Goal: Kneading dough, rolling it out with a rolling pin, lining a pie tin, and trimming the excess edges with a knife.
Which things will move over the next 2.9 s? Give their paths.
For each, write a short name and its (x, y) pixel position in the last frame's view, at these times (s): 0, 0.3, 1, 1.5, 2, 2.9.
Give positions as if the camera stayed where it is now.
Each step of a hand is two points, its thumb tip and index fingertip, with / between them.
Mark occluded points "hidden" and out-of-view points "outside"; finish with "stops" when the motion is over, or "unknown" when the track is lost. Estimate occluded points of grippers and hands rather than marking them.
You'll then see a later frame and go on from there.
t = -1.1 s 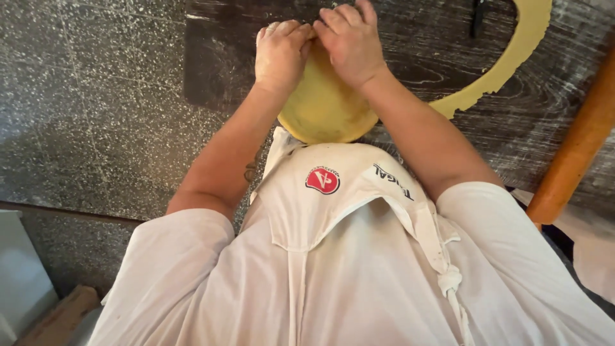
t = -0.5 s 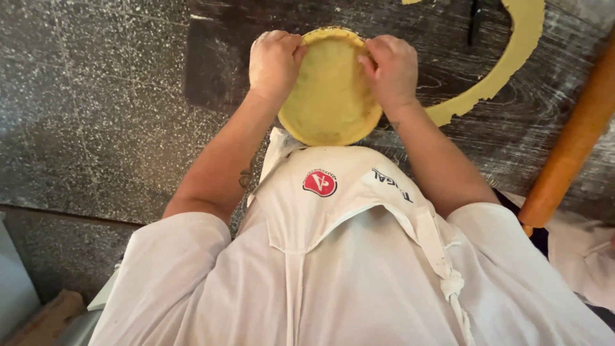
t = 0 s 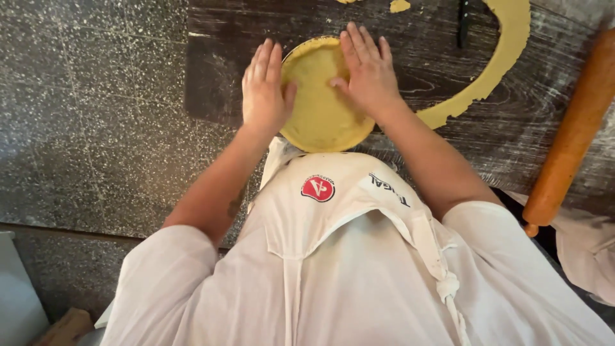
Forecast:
left hand: (293, 80)/(277, 48) (302, 111)/(279, 76) (277, 76)/(261, 38) (290, 100)/(272, 60) (284, 103)/(265, 67) (309, 94)/(303, 56)
right hand: (332, 74)/(345, 28) (327, 82)/(344, 26) (373, 111)/(383, 68) (321, 82)/(327, 26) (364, 84)/(369, 36) (495, 71)/(492, 52)

